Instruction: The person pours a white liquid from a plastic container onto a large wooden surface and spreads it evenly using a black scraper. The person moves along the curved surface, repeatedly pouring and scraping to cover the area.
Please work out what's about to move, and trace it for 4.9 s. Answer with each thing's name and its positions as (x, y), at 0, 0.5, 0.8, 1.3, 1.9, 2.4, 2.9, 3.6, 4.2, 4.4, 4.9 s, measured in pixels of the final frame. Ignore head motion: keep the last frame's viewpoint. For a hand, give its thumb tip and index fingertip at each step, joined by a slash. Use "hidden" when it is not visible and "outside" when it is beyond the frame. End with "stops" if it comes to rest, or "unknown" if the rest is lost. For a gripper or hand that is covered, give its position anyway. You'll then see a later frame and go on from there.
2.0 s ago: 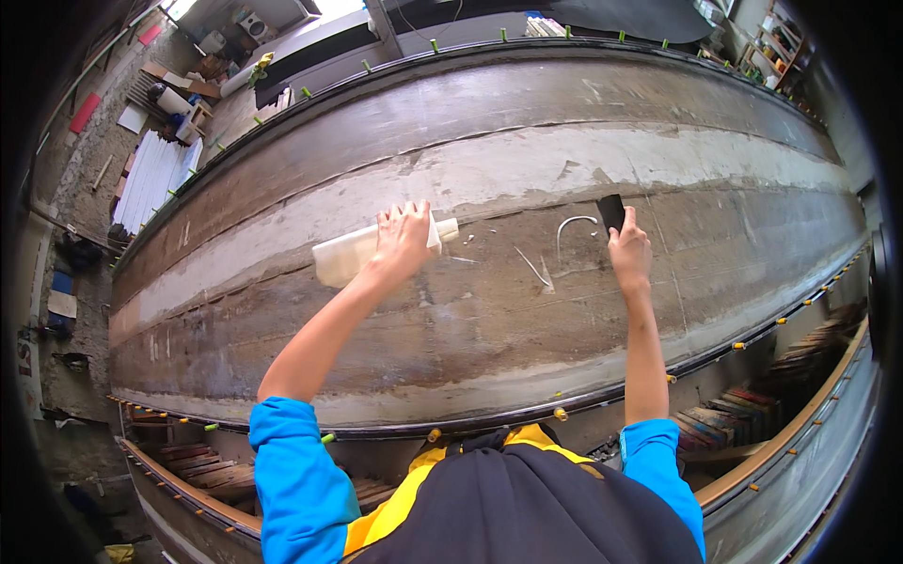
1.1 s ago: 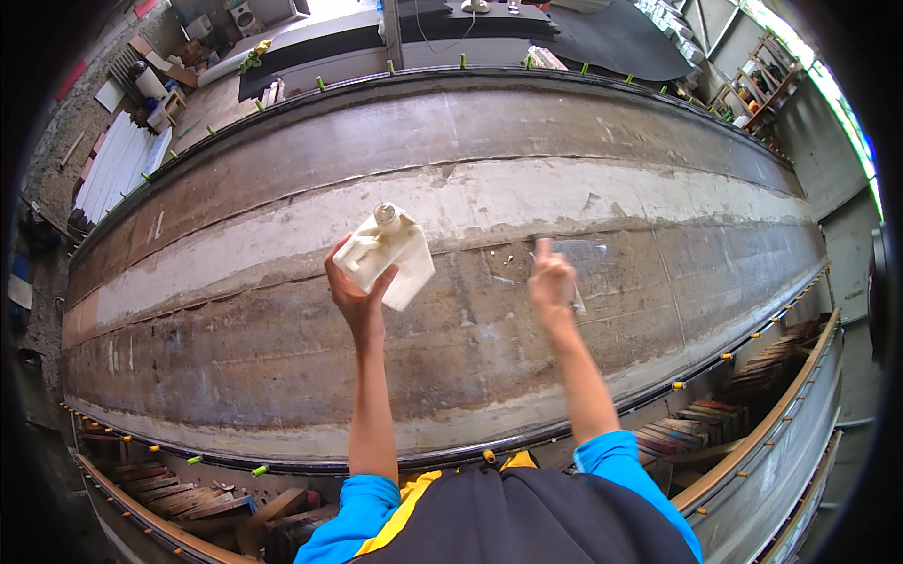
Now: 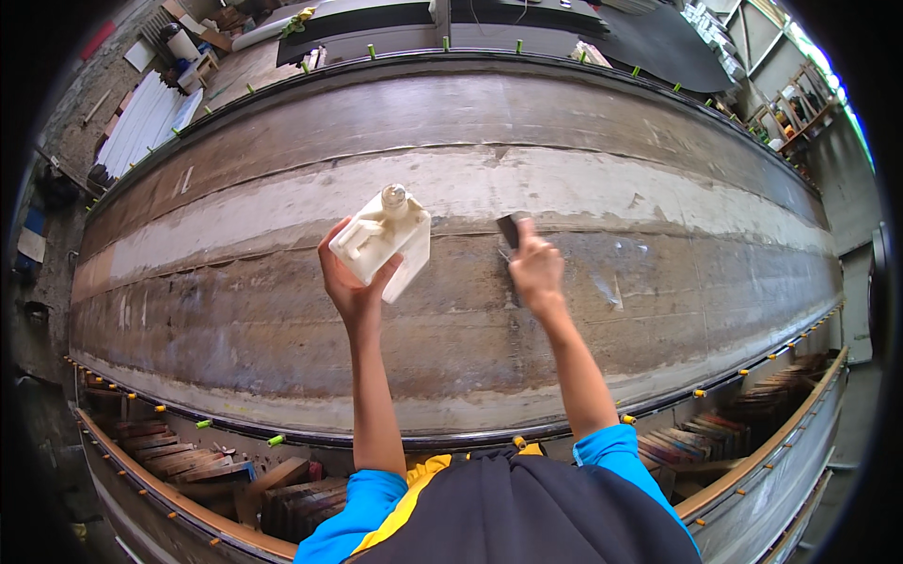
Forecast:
white plastic container: (385, 244) (380, 249) (389, 250) (429, 254) (529, 257) (542, 263) (532, 271) (461, 279) (484, 268) (472, 272) (380, 298)
black scraper: (509, 237) (577, 258) (535, 255) (633, 275) (654, 241) (659, 246) (628, 250) (557, 303) (581, 269) (629, 246) (492, 233)
left hand: (402, 256)/(348, 222) (393, 260)/(343, 225) (401, 260)/(351, 226) (442, 263)/(390, 225) (538, 267)/(492, 222) (551, 274)/(502, 231) (541, 281)/(489, 244) (475, 289)/(421, 247) (490, 281)/(440, 242) (482, 283)/(427, 247) (395, 305)/(336, 280)
right hand: (526, 252)/(531, 226) (574, 250)/(597, 232) (538, 247)/(561, 223) (636, 267)/(651, 259) (660, 256)/(665, 243) (664, 246)/(660, 243) (634, 254)/(628, 246) (578, 302)/(569, 291) (601, 269)/(595, 266) (634, 254)/(631, 245) (512, 240)/(499, 226)

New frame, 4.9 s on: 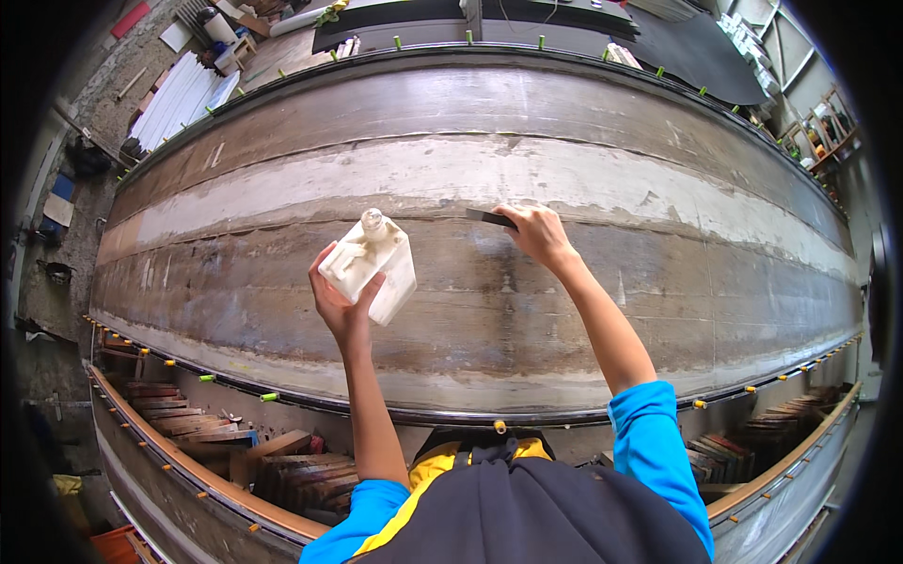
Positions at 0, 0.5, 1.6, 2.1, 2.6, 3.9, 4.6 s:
white plastic container: (371, 266) (352, 263) (384, 294) (456, 328) (471, 367) (515, 350) (550, 325)
black scraper: (492, 219) (493, 262) (523, 311) (550, 344) (547, 308) (592, 351) (686, 294)
left hand: (383, 274)/(333, 247) (360, 274)/(314, 248) (403, 306)/(348, 272) (467, 337)/(403, 322) (493, 369)/(422, 362) (536, 359)/(487, 339) (574, 330)/(589, 303)
right hand: (512, 227)/(499, 212) (509, 258)/(498, 250) (545, 310)/(533, 305) (563, 328)/(557, 329) (571, 294)/(560, 294) (613, 340)/(602, 338) (687, 312)/(694, 299)

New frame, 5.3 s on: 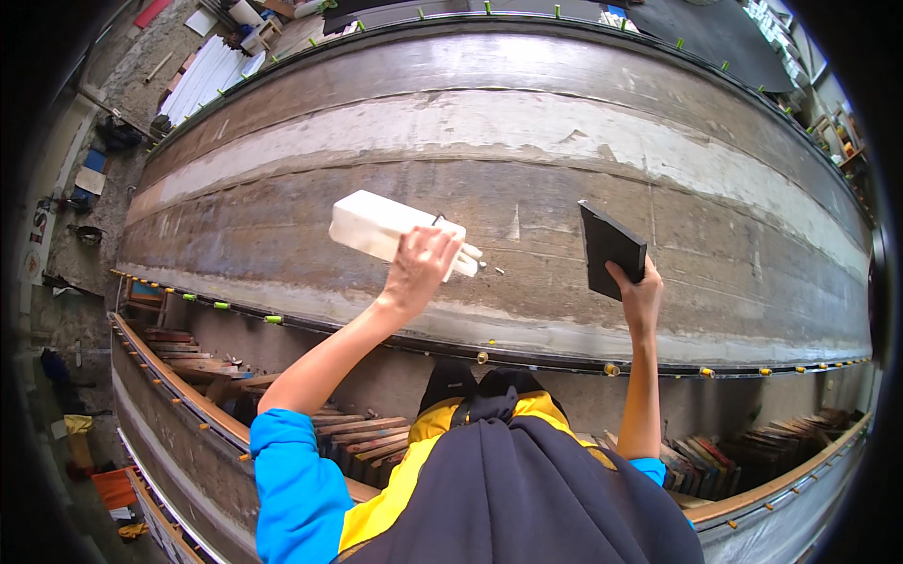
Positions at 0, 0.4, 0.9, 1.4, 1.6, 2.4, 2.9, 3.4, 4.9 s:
white plastic container: (401, 235) (372, 227) (321, 224) (297, 233) (291, 250) (300, 273) (303, 272) (347, 268) (429, 283)
black scraper: (611, 251) (531, 265) (436, 254) (412, 242) (419, 251) (490, 265) (468, 260) (470, 255) (544, 252)
left hand: (436, 261)/(457, 236) (384, 239)/(363, 205) (332, 243)/(300, 208) (302, 251)/(278, 218) (296, 273)/(274, 231) (294, 296)/(288, 249) (293, 293)/(286, 245) (332, 289)/(310, 243) (434, 293)/(392, 258)
right hand: (610, 264)/(621, 249) (534, 265)/(556, 235) (452, 273)/(453, 243) (409, 242)/(445, 211) (423, 246)/(454, 220) (484, 258)/(512, 238) (470, 256)/(500, 237) (481, 252)/(506, 233) (545, 250)/(560, 215)

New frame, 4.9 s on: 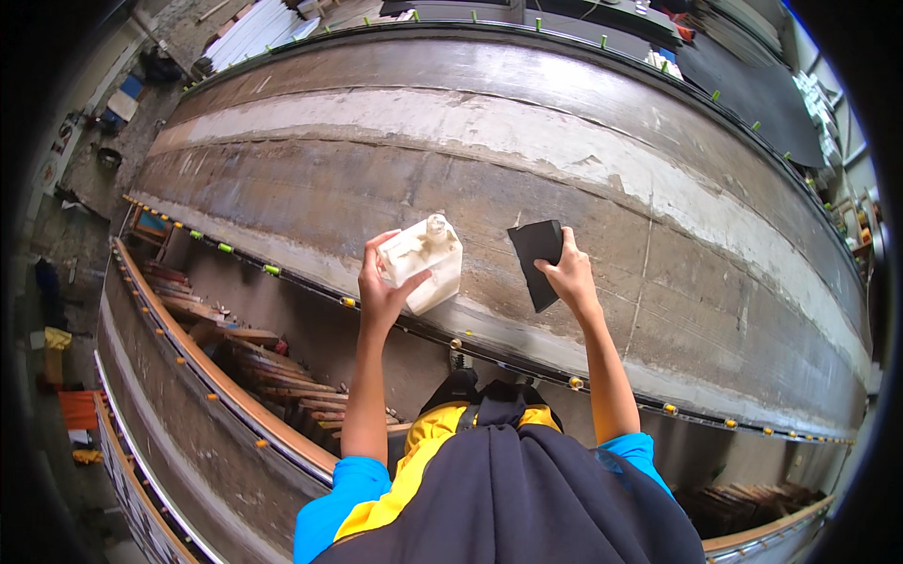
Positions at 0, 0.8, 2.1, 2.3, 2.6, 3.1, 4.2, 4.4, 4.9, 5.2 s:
white plastic container: (425, 262) (368, 258) (288, 249) (287, 248) (298, 245) (318, 259) (342, 259) (339, 263) (350, 269) (363, 278)
black scraper: (538, 261) (459, 270) (393, 221) (405, 232) (453, 208) (470, 274) (431, 211) (478, 255) (431, 252) (520, 292)
left hand: (427, 273)/(396, 232) (365, 285)/(329, 239) (290, 274)/(254, 255) (288, 274)/(252, 252) (297, 272)/(261, 249) (320, 287)/(280, 261) (349, 288)/(307, 260) (347, 293)/(304, 265) (355, 301)/(311, 271) (370, 310)/(322, 280)
right hand: (539, 259)/(561, 230) (467, 266)/(485, 231) (391, 215)/(420, 187) (412, 226)/(435, 195) (462, 221)/(466, 187) (497, 263)/(480, 261) (453, 199)/(442, 201) (491, 250)/(483, 249) (453, 241)/(447, 241) (532, 290)/(524, 289)

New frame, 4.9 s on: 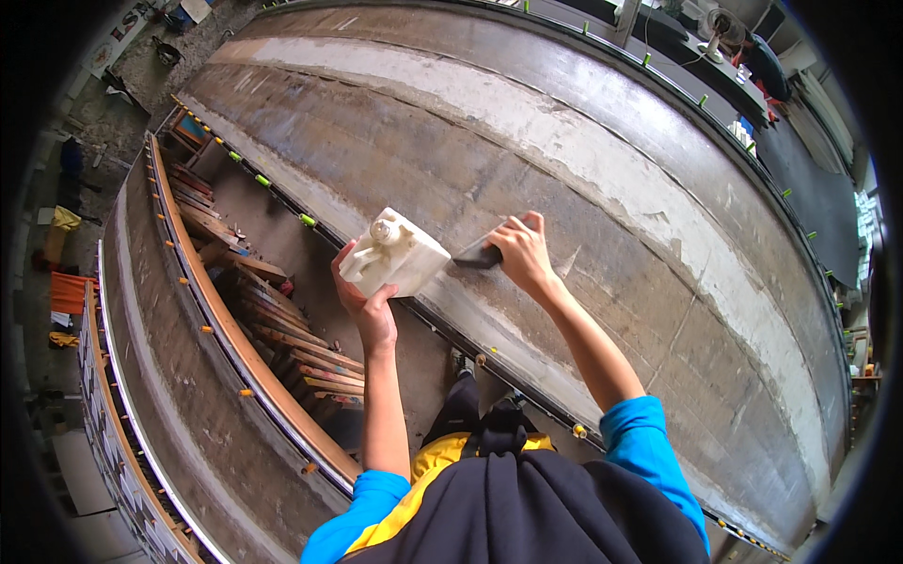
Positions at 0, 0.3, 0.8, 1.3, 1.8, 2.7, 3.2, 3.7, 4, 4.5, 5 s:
white plastic container: (395, 255) (407, 269) (412, 279) (409, 252) (426, 252) (470, 290) (438, 297) (468, 300) (559, 318) (609, 299) (660, 318)
black scraper: (478, 257) (554, 324) (554, 320) (522, 238) (506, 216) (574, 314) (549, 341) (569, 342) (672, 332) (703, 389) (710, 377)
left hand: (392, 290)/(352, 245) (405, 304)/(363, 258) (412, 317)/(365, 271) (409, 285)/(370, 239) (426, 285)/(390, 234) (469, 318)/(425, 273) (444, 324)/(391, 290) (470, 332)/(434, 281) (543, 332)/(557, 295) (608, 303)/(603, 243) (677, 310)/(645, 246)
right hand: (504, 252)/(497, 250) (565, 326)/(558, 323) (569, 306)/(567, 305) (538, 230)/(533, 226) (527, 213)/(521, 205) (591, 307)/(588, 301) (562, 328)/(558, 323) (581, 345)/(577, 340) (673, 352)/(680, 337) (692, 411)/(708, 395) (703, 401)/(715, 385)

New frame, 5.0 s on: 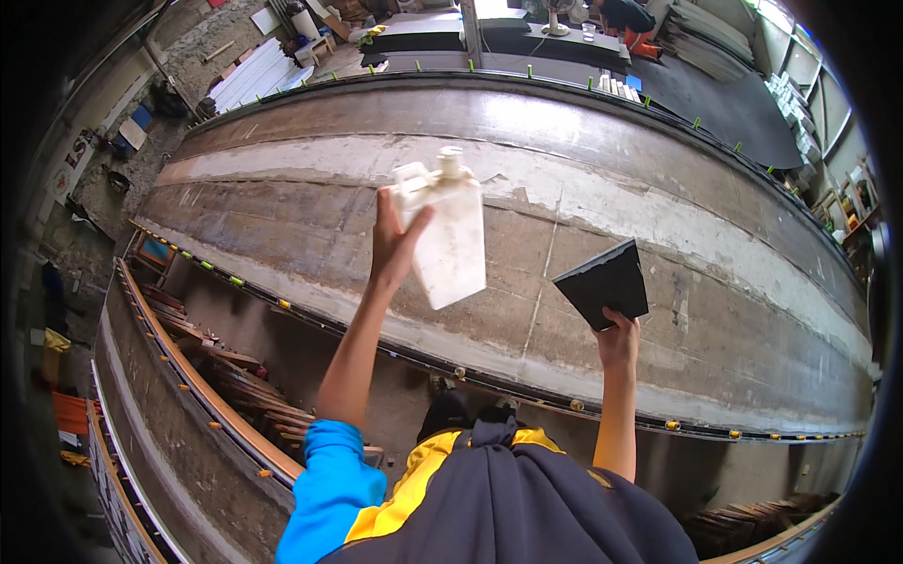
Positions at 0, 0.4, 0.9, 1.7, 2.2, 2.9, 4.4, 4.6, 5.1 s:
white plastic container: (443, 230) (388, 256) (394, 278) (454, 213) (385, 262) (400, 285) (310, 267) (311, 270) (312, 276)
black scraper: (604, 285) (588, 305) (598, 313) (620, 328) (579, 292) (582, 303) (428, 268) (431, 231) (424, 282)
left hand: (434, 210)/(408, 186) (427, 273)/(433, 234) (426, 297)/(445, 282) (486, 226)/(499, 194) (415, 273)/(432, 241) (428, 293)/(446, 270) (313, 272)/(287, 259) (314, 275)/(288, 261) (317, 283)/(286, 270)
right hand: (607, 311)/(619, 292) (595, 326)/(605, 314) (605, 334)/(612, 329) (622, 346)/(633, 342) (593, 305)/(601, 298) (599, 312)/(598, 306) (443, 271)/(436, 258) (444, 239)/(439, 225) (443, 282)/(428, 275)

